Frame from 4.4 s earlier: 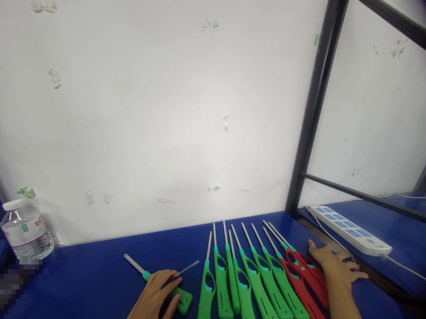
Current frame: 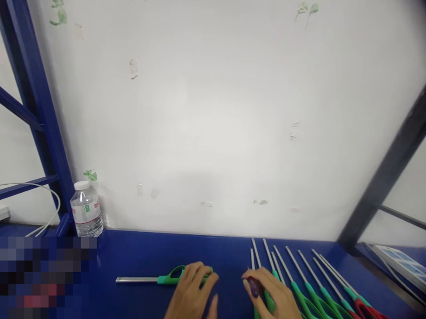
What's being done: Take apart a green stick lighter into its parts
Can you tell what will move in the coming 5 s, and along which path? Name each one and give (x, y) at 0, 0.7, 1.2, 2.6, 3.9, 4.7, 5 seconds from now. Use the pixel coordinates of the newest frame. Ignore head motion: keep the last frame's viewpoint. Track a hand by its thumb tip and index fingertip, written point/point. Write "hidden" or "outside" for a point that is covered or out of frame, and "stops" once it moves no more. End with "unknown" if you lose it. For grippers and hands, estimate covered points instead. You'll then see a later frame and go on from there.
green stick lighter: (178, 276) (191, 297) (193, 304) (195, 309) stops
small red-handled screwdriver: (254, 286) (241, 275) (240, 278) (238, 282) (243, 281) (241, 280) (241, 284)
left hand: (213, 290)/(213, 271) (209, 307)/(211, 287) (212, 318)/(214, 295) outside/(217, 301) stops
right hand: (251, 279)/(245, 277) (237, 279)/(234, 257) (237, 282)/(232, 260) (243, 280)/(233, 270) (251, 274)/(243, 273) (241, 280)/(241, 274) (243, 275)/(238, 278)

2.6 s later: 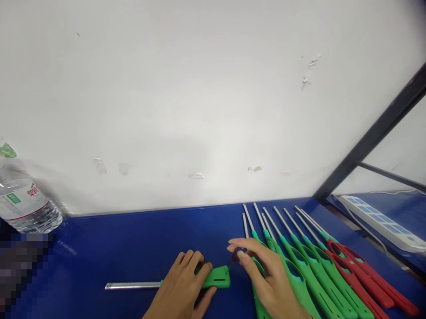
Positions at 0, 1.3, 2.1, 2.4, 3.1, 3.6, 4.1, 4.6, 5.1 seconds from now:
small red-handled screwdriver: (236, 257) (241, 255) (240, 255) (240, 260) (241, 258) (240, 256) (240, 259) (239, 259) (242, 264)
right hand: (242, 254)/(230, 246) (250, 247)/(241, 247) (241, 257)/(239, 247) (243, 251)/(236, 253) (246, 248)/(240, 250) (249, 248)/(239, 248) (248, 251)/(240, 249) (245, 253)/(241, 254) (247, 258)/(243, 264)

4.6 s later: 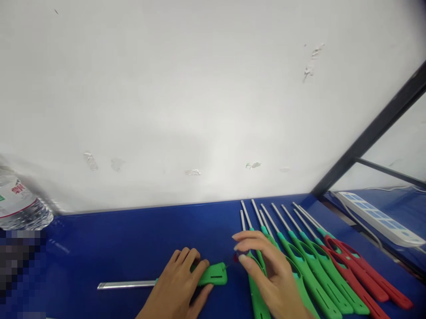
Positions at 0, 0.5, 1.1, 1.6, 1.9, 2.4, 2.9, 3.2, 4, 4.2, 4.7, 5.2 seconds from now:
small red-handled screwdriver: (236, 258) (239, 263) (240, 257) (240, 265) (239, 263) (240, 262) (245, 262) (252, 264) hidden hidden hidden hidden
right hand: (243, 252)/(238, 252) (244, 257)/(241, 263) (247, 252)/(239, 253) (244, 261)/(242, 265) (247, 255)/(241, 259) (245, 256)/(239, 257) (252, 246)/(239, 250) (240, 249)/(229, 255) (227, 266)/(223, 267) (228, 263)/(223, 267) (228, 258)/(224, 266) (217, 295)/(213, 301)

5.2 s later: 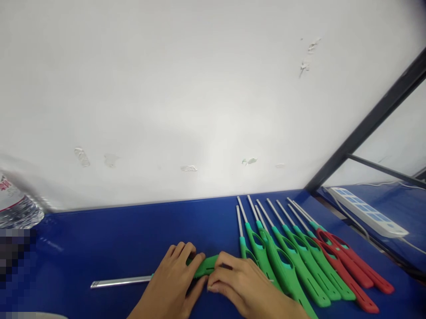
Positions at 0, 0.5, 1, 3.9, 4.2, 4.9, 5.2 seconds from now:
green stick lighter: (180, 273) (183, 273) (200, 250) (212, 268) (207, 260) stops
left hand: (199, 274)/(204, 256) (205, 272)/(206, 256) (192, 255)/(201, 243) (212, 282)/(204, 277) unknown
right hand: (212, 287)/(208, 293) (216, 269)/(210, 266) (234, 237)/(230, 241) (272, 247)/(257, 244) (249, 244)/(241, 232) (243, 245)/(240, 237) (246, 241)/(241, 238)

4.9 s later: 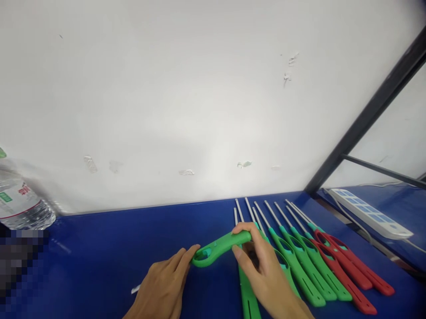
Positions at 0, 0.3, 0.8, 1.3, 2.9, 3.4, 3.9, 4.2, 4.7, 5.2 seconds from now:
green stick lighter: (202, 255) (203, 256) (193, 259) (193, 258) (191, 267) (186, 281) (189, 281) stops
clear lighter fuel tank: hidden hidden hidden hidden (221, 259) (215, 270) (217, 277) (216, 270) (216, 267) (217, 264)
teal lighter trigger: hidden hidden hidden hidden (198, 265) (190, 279) (191, 280) stops
left hand: (192, 276)/(196, 248) (193, 277)/(199, 245) (190, 267)/(187, 252) (190, 267)/(189, 251) (180, 248)/(176, 234) (180, 252)/(175, 246) (196, 272)/(201, 262) (197, 274)/(201, 270) (202, 273)/(206, 258) (200, 270)/(201, 256)
right hand: (234, 243)/(232, 236) (237, 240)/(234, 237) (227, 248)/(222, 234) (228, 247)/(221, 236) (222, 259)/(219, 259) (215, 274)/(212, 270) (213, 281)/(213, 279) (212, 275)/(211, 273) (212, 270)/(209, 269) (215, 267)/(209, 266)

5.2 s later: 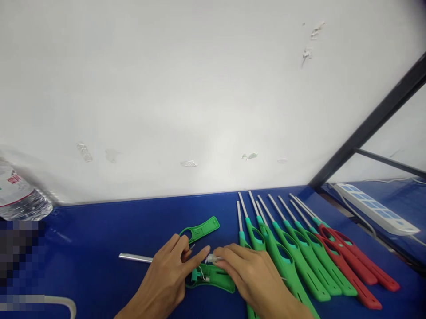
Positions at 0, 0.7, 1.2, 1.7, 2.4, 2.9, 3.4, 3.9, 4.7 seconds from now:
green stick lighter: (193, 274) (192, 272) (191, 270) (189, 270) (191, 270) (191, 269) (189, 265) (191, 261) (192, 258)
clear lighter fuel tank: (221, 260) (222, 265) (229, 249) (227, 250) (224, 259) (222, 248) stops
teal lighter trigger: (196, 275) hidden hidden (194, 271) (193, 270) (194, 268) (194, 263) (196, 259) (197, 264)
left hand: (203, 264)/(203, 249) (204, 269)/(205, 260) (207, 281)/(213, 282) (218, 307)/(207, 304) (186, 273)/(190, 262) (186, 273)/(188, 262) (182, 262)/(185, 253) (185, 256)/(185, 252) (193, 261)/(191, 257)
right hand: (218, 261)/(211, 260) (218, 264)/(210, 263) (225, 249)/(220, 249) (223, 250)/(219, 251) (217, 261)/(214, 250) (216, 276)/(218, 274) (219, 269)/(223, 266) (220, 267)/(223, 263) (220, 268)/(222, 261)

